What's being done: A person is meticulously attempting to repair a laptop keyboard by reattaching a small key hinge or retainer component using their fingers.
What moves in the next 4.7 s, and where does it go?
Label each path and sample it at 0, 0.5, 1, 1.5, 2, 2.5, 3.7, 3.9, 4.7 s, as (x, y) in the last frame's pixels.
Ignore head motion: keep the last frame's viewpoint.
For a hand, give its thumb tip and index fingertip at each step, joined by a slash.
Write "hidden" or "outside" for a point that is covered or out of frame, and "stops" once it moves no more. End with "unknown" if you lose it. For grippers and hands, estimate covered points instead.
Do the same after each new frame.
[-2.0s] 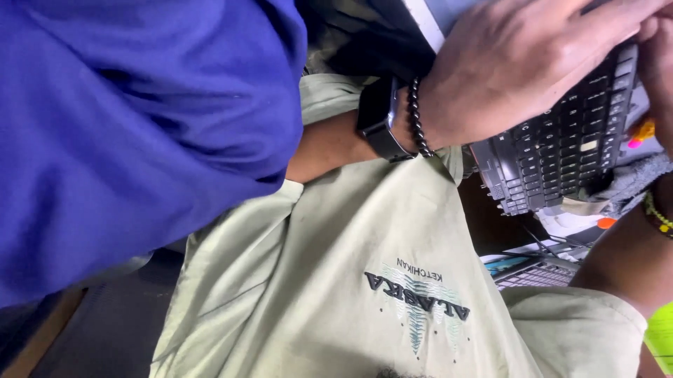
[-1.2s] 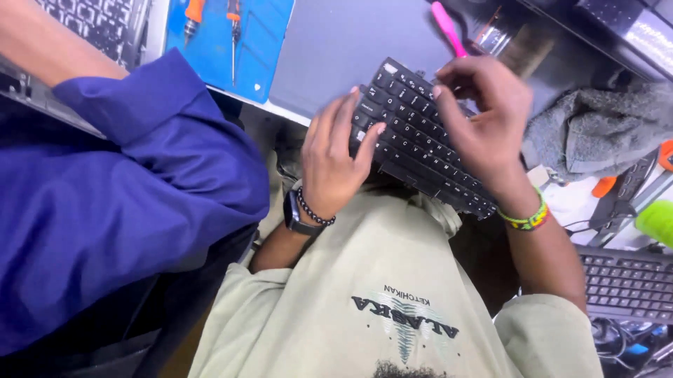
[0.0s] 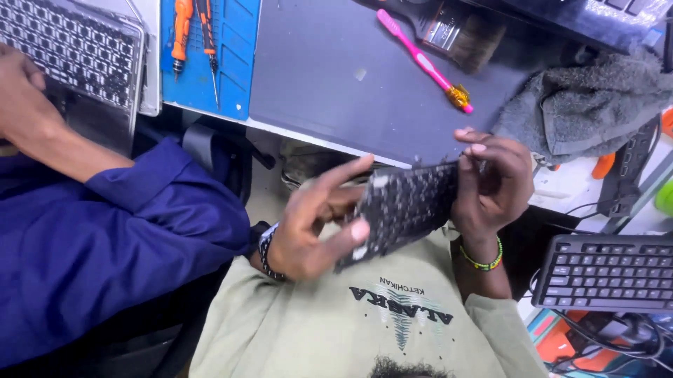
black laptop keyboard: (405, 210) (452, 225) (551, 225) (531, 244) (523, 248) (492, 238) (532, 258) (535, 257) (538, 261)
left hand: (367, 233)/(372, 160) (494, 303)/(508, 183) (515, 291)/(533, 109) (569, 314)/(539, 115) (554, 312)/(541, 121) (495, 252)/(492, 96) (578, 306)/(602, 146) stops
right hand: (467, 152)/(476, 150) (451, 117)/(455, 117) (529, 184)/(533, 191) (542, 194)/(534, 189) (531, 176)/(542, 171) (534, 151)/(530, 144) (593, 191)/(594, 176) (597, 204)/(592, 181) (607, 213)/(589, 183)

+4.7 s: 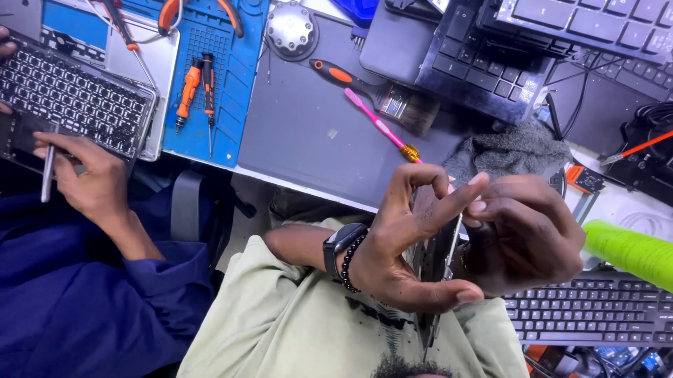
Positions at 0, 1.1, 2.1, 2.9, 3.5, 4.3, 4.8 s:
black laptop keyboard: (442, 262) (441, 264) (442, 265) (438, 264) (427, 261) (420, 259) (418, 258)
left hand: (472, 296)/(469, 179) (472, 293)/(467, 181) (478, 287)/(470, 184) (471, 279)/(467, 181) (456, 278)/(459, 181) (450, 275)/(449, 179) (446, 274)/(447, 180)
right hand: (479, 223)/(474, 206) (476, 219)/(477, 210) (477, 212)/(481, 209) (472, 226)/(477, 209) (468, 213)/(467, 207) (448, 208)/(451, 208) (444, 216)/(449, 208)

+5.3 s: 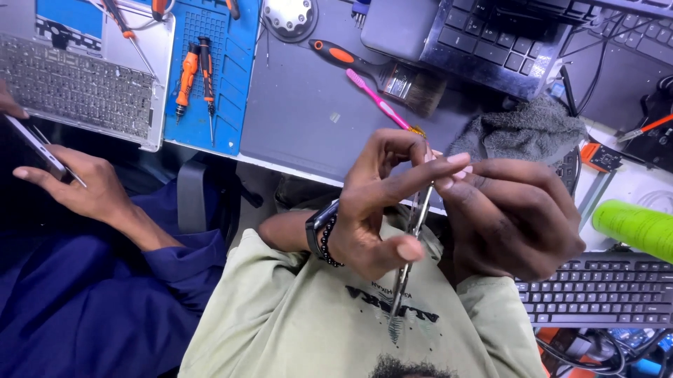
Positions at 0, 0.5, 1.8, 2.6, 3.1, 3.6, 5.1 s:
black laptop keyboard: (412, 236) (404, 222) (411, 214) (393, 221) (388, 223) (386, 224) (381, 242)
left hand: (408, 252)/(451, 157) (392, 161)/(419, 133) (404, 161)/(418, 139) (407, 169)/(409, 153) (405, 167)/(401, 165) (403, 166)/(398, 161) (421, 177)/(416, 172)
right hand: (449, 174)/(447, 181) (424, 161)/(426, 165) (413, 161)/(437, 149) (407, 183)/(461, 145) (408, 176)/(445, 152) (404, 166)/(435, 160) (436, 156)/(485, 179)

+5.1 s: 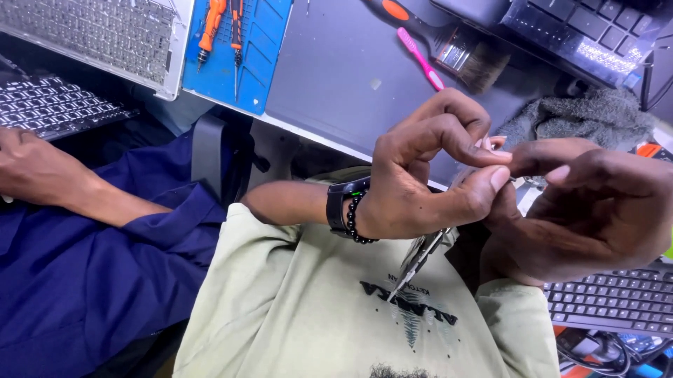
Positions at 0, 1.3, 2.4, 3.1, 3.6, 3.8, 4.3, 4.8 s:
black laptop keyboard: (431, 239) (423, 240) (424, 225) (427, 206) (423, 203) stops
left hand: (497, 173)/(496, 167) (493, 173)/(480, 168) (480, 158)/(474, 159) (438, 149)/(469, 144) (447, 146)/(462, 143) (448, 145)/(467, 136) (447, 144)/(465, 135) (444, 142)/(462, 133)
right hand: (505, 148)/(568, 183) (513, 145)/(540, 191) (487, 160)/(543, 173) (479, 138)/(496, 161) (475, 146)/(482, 156) (476, 152)/(484, 151) (469, 163)/(467, 153) (464, 158)/(479, 158)

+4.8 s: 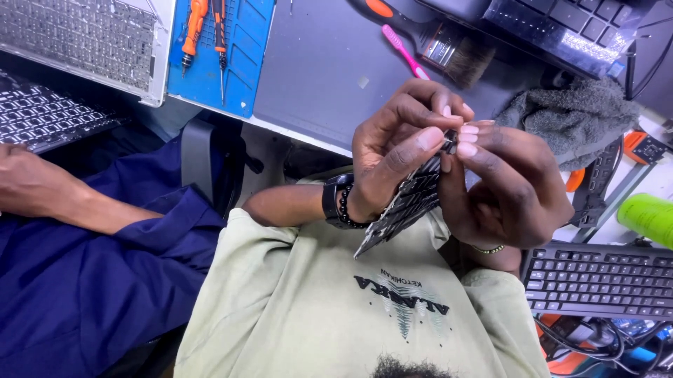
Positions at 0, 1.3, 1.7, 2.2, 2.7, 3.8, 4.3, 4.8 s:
black laptop keyboard: (410, 197) (411, 200) (413, 189) (399, 162) (390, 156) (407, 172) (404, 172) (399, 175)
left hand: (433, 136)/(450, 126) (430, 136)/(445, 133) (427, 124)/(447, 120) (384, 112)/(424, 83) (384, 98)/(415, 45) (400, 120)/(432, 70) (401, 116)/(439, 67) (397, 112)/(430, 69)
right hand: (453, 152)/(469, 151) (447, 140)/(457, 140) (450, 127)/(459, 127) (418, 93)/(431, 89) (388, 80)/(388, 64) (404, 102)/(396, 99) (412, 87)/(401, 84) (397, 97)/(396, 87)

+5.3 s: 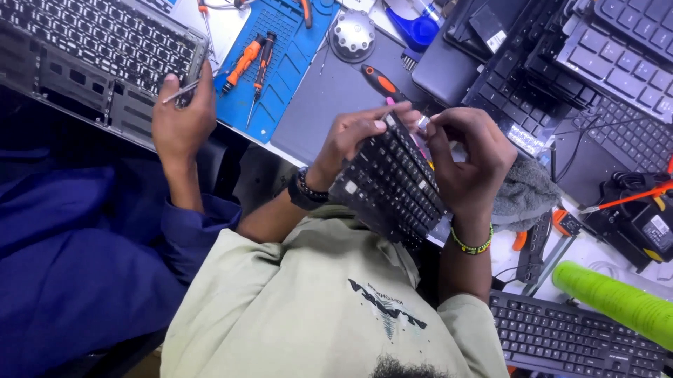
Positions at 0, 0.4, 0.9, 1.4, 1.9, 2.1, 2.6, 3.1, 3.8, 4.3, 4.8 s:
black laptop keyboard: (391, 178) (371, 170) (389, 169) (401, 162) stops
small keycap with hinge: (424, 124) (425, 166) (426, 200) (449, 194) (454, 201) (449, 200) (452, 202) (448, 200) (442, 197) stops
left hand: (385, 129)/(412, 102) (336, 113)/(341, 96) (374, 124)/(384, 113) (447, 185)/(456, 188) (453, 187)/(460, 187) (452, 189)/(457, 185) (451, 193)/(457, 187) (453, 192)/(459, 193) (442, 195)/(440, 184) (437, 190)/(433, 182) (439, 202)/(438, 186)
right hand: (433, 122)/(434, 119) (436, 171)/(439, 164) (431, 203)/(433, 194) (440, 204)/(449, 200) (443, 216)/(446, 213) (441, 218)/(445, 215) (450, 214)/(451, 208) (449, 215)/(451, 212) (438, 210)/(448, 205) (430, 204)/(448, 197) (446, 202)/(450, 201)

